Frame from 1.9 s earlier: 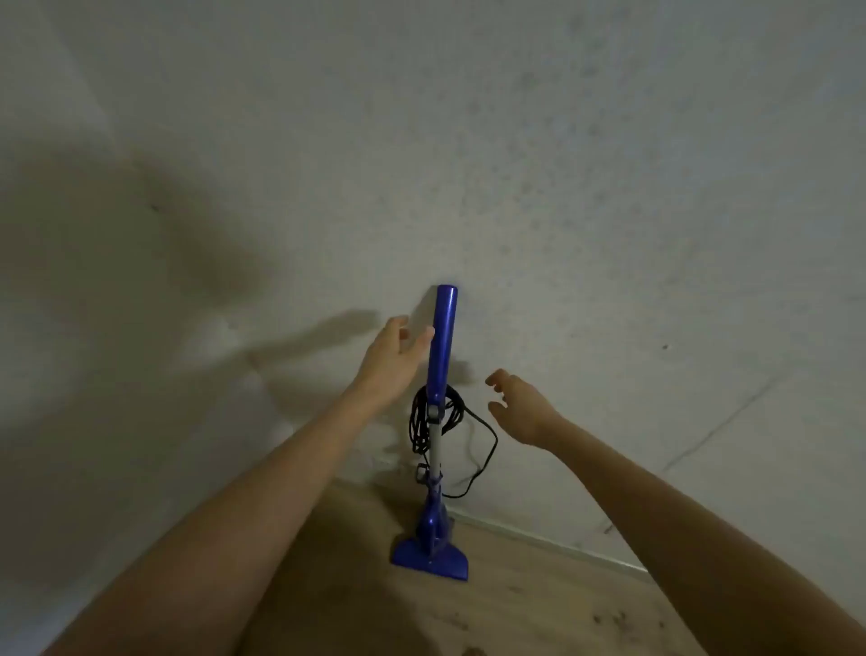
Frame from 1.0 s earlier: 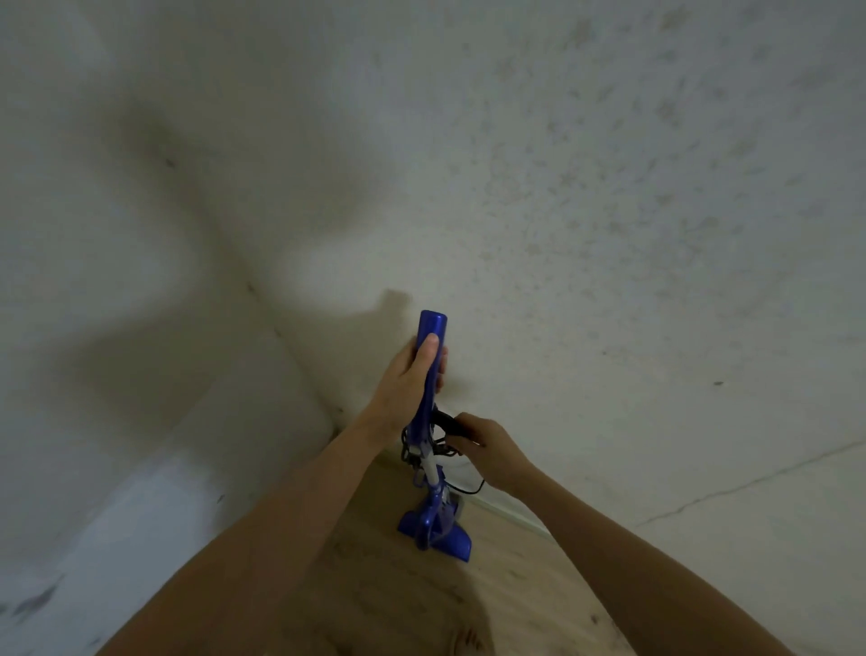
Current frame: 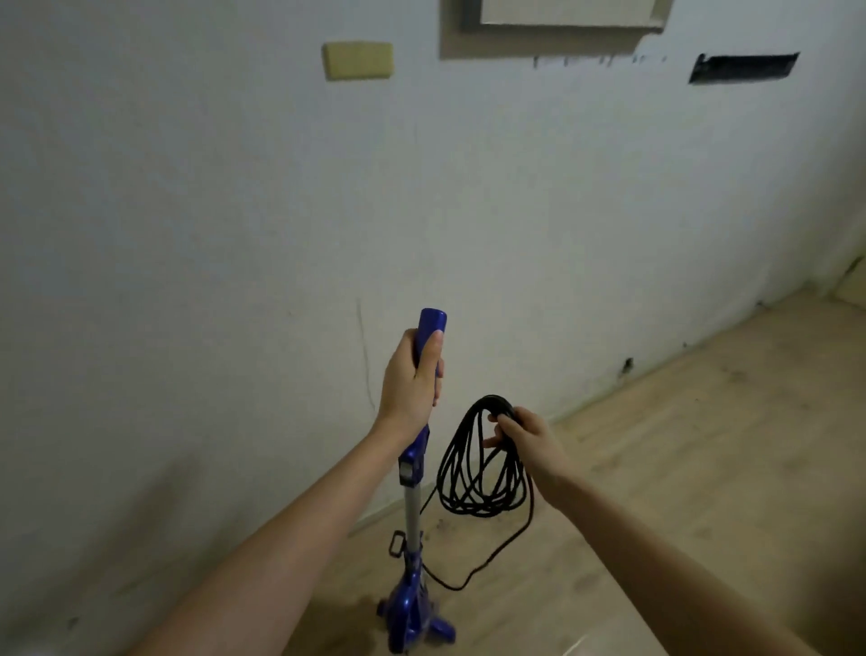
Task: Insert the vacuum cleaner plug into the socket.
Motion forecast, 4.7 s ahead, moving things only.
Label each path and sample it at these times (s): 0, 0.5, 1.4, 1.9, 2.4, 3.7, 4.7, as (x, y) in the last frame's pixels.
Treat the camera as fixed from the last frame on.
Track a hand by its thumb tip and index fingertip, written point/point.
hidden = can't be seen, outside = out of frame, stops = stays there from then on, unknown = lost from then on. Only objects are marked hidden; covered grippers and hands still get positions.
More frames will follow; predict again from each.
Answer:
blue stick vacuum cleaner: (411, 494) (613, 443) (653, 348) (613, 347) (591, 343) (581, 370) (581, 370)
black power cord with plug: (483, 463) (744, 419) (750, 295) (719, 275) (738, 271) (714, 303) (732, 312)
left hand: (439, 333)/(446, 346) (672, 296)/(665, 308) (705, 223)/(697, 234) (663, 230)/(659, 238) (650, 235)/(643, 239) (704, 289)/(701, 287) (727, 303)/(721, 301)
right hand: (499, 418)/(490, 424) (750, 387)/(737, 391) (752, 280)/(749, 284) (711, 263)/(714, 264) (731, 258)/(728, 262) (712, 284)/(720, 297) (727, 301)/(732, 295)

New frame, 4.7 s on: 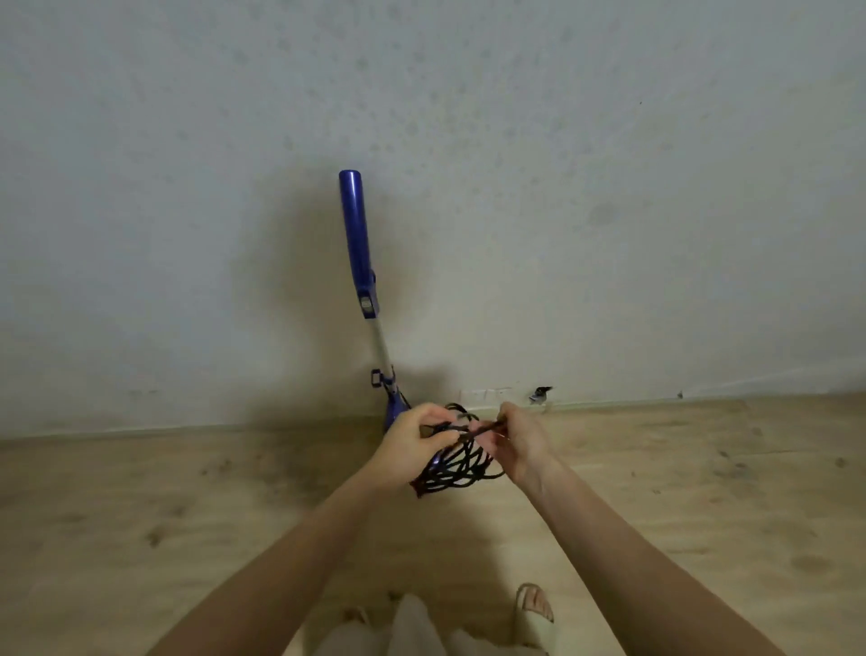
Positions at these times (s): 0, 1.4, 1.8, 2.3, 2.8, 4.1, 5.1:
black power cord with plug: (456, 453) (492, 488) (500, 516) (511, 499) (500, 506) (506, 505) (502, 493)
left hand: (453, 433)/(455, 421) (426, 502)/(429, 506) (418, 521)/(416, 516) (499, 445)/(512, 448) (497, 475)/(505, 480) (484, 451)/(488, 457) (471, 451)/(472, 454)
right hand: (495, 419)/(495, 417) (552, 456)/(551, 455) (553, 454)/(549, 459) (531, 478)/(523, 482) (521, 422)/(514, 429) (499, 402)/(504, 409) (493, 411)/(492, 416)

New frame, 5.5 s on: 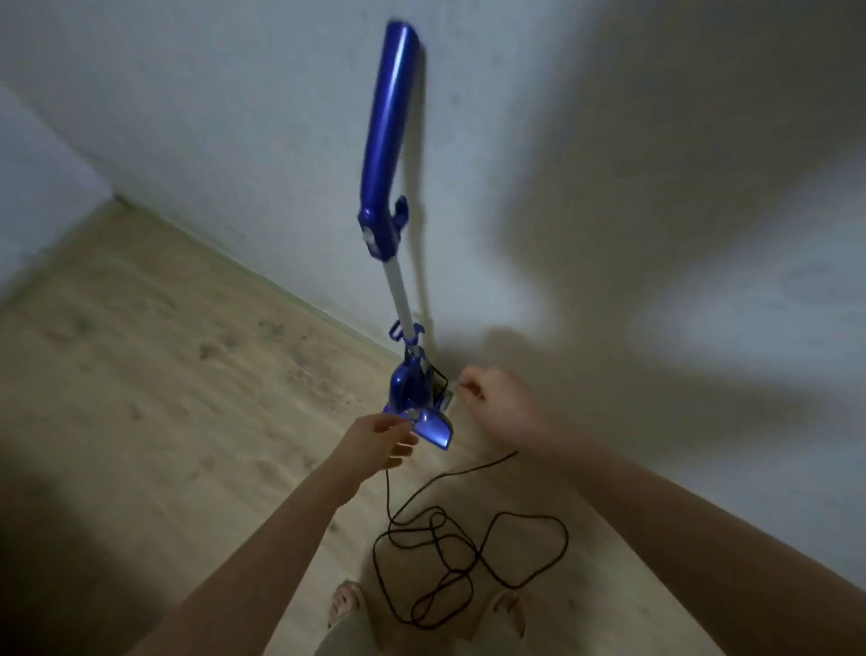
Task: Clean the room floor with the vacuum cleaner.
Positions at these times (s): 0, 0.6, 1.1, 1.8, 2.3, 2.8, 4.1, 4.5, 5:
blue stick vacuum cleaner: (396, 284) (377, 276) (382, 318) (411, 455) (252, 512) (100, 568) outside outside outside
black power cord with plug: (447, 548) (343, 491) (327, 477) (380, 617) outside outside outside outside outside
left hand: (410, 423)/(416, 429) (324, 327)/(329, 331) (350, 323)/(366, 331) (396, 449)/(410, 451) (246, 534)/(244, 534) (98, 579)/(110, 589) outside outside outside
right hand: (464, 384)/(461, 395) (369, 229)/(357, 228) (353, 288)/(363, 278) (400, 499)/(427, 502) (231, 602)/(257, 651) outside outside outside outside

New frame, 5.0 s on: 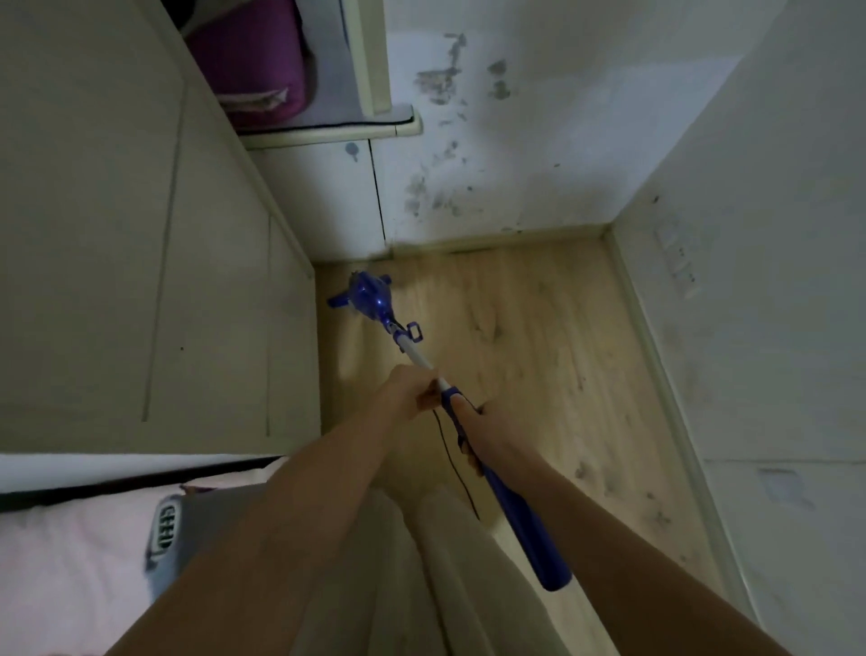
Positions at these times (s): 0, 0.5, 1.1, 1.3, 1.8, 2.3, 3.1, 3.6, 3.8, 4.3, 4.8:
blue stick vacuum cleaner: (426, 372) (417, 367) (411, 379) (408, 399) (399, 382) (421, 385) (399, 272) (405, 300) (433, 334) (506, 410) (486, 304)
black power cord with plug: (453, 464) (457, 463) (453, 495) (449, 509) (448, 494) (489, 574) (439, 407) (460, 456) (460, 450) (504, 520) (490, 438)
left hand: (441, 377)/(437, 383) (434, 386)/(433, 385) (464, 387)/(450, 384) (455, 394)/(446, 398) (443, 381)/(433, 383) (456, 389)/(448, 389) (430, 283)/(424, 293) (438, 314)/(428, 311) (475, 348)/(462, 353) (546, 428)/(534, 425) (513, 313)/(501, 318)
right hand: (454, 393)/(459, 435) (430, 389)/(437, 419) (451, 423)/(464, 472) (448, 433)/(466, 486) (432, 421)/(437, 464) (441, 432)/(439, 476) (417, 297)/(414, 337) (418, 334)/(417, 373) (462, 370)/(465, 412) (540, 460)/(534, 507) (503, 335)/(502, 379)

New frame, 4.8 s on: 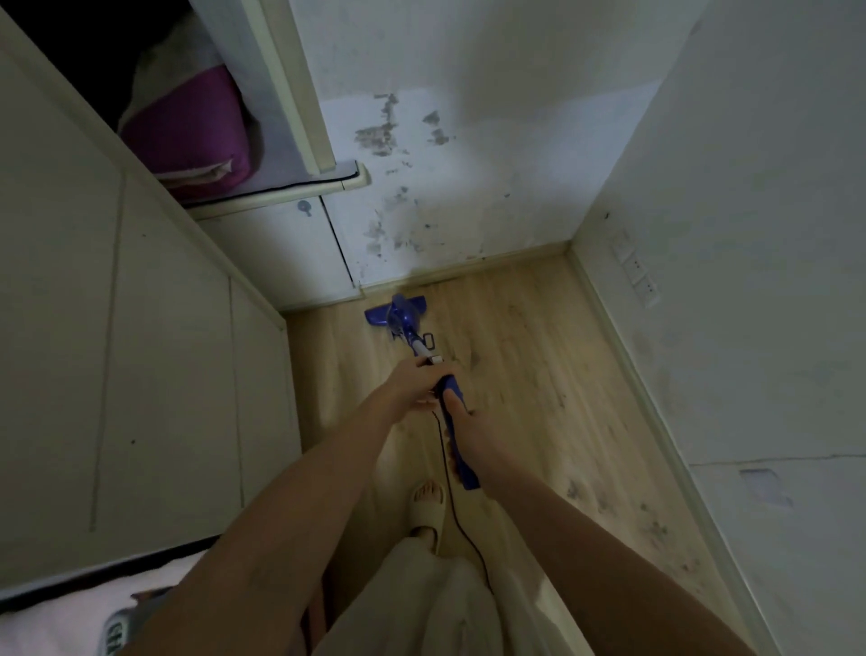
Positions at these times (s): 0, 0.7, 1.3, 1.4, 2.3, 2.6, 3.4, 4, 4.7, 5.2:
blue stick vacuum cleaner: (430, 360) (416, 332) (505, 406) (524, 428) (551, 367) (525, 318) (504, 290) (519, 289) (517, 283) (513, 278)
black power cord with plug: (449, 494) (475, 495) (499, 497) (512, 521) (532, 486) (521, 444) (512, 395) (534, 405) stops
left hand: (458, 365)/(450, 369) (445, 340)/(440, 344) (540, 417)/(539, 419) (557, 439)/(558, 442) (584, 371)/(565, 374) (554, 324)/(545, 330) (530, 296)/(515, 303) (543, 294)/(530, 303) (541, 285)/(531, 294) (537, 274)/(528, 287)
right hand: (448, 391)/(450, 437) (430, 369)/(435, 403) (538, 445)/(545, 495) (557, 469)/(563, 520) (583, 395)/(589, 442) (548, 341)/(556, 385) (523, 311)/(526, 351) (538, 310)/(545, 350) (535, 299)/(537, 341) (529, 290)/(529, 332)

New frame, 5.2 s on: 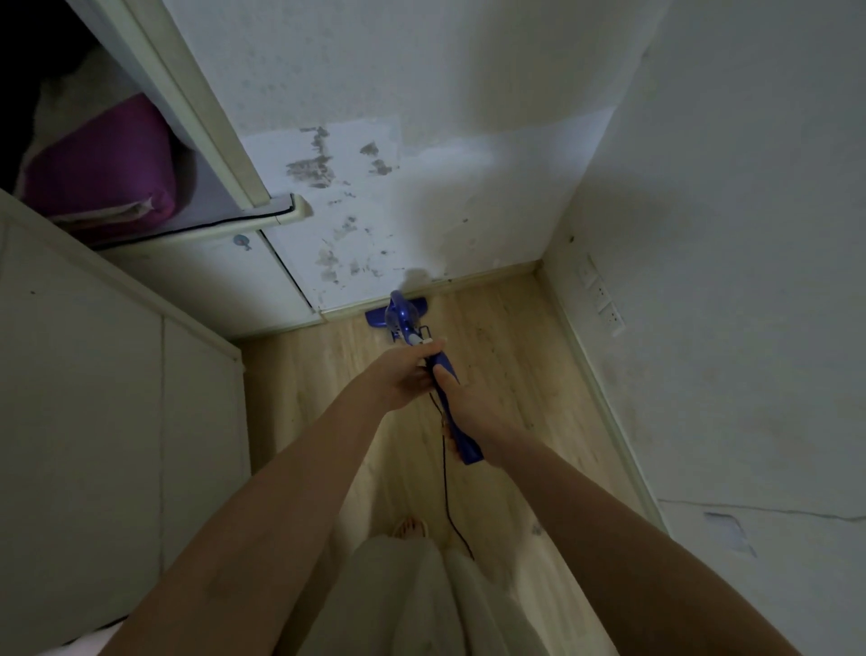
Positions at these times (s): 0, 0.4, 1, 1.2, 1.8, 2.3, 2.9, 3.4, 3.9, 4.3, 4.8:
blue stick vacuum cleaner: (424, 348) (432, 361) (430, 411) (414, 391) (324, 356) (347, 361) (512, 427) (545, 386) (536, 299) (537, 291) (578, 349)
black power cord with plug: (447, 487) (446, 494) (448, 531) (438, 512) (396, 528) (385, 492) (468, 528) (503, 505) (509, 437) (513, 429) (557, 492)
left hand: (451, 343)/(448, 351) (461, 358)/(461, 367) (464, 398)/(459, 398) (445, 377)/(439, 377) (344, 347)/(347, 355) (382, 359)/(379, 361) (559, 424)/(545, 422) (583, 385)/(553, 378) (573, 297)/(554, 307) (580, 289)/(548, 299) (610, 358)/(591, 358)
right hand: (436, 366)/(438, 411) (452, 386)/(457, 432) (449, 435)/(464, 481) (432, 409)/(451, 452) (313, 376)/(315, 413) (358, 385)/(369, 422) (546, 452)/(555, 512) (571, 416)/(585, 463) (571, 308)/(591, 349) (570, 302)/(586, 343) (609, 378)/(628, 420)

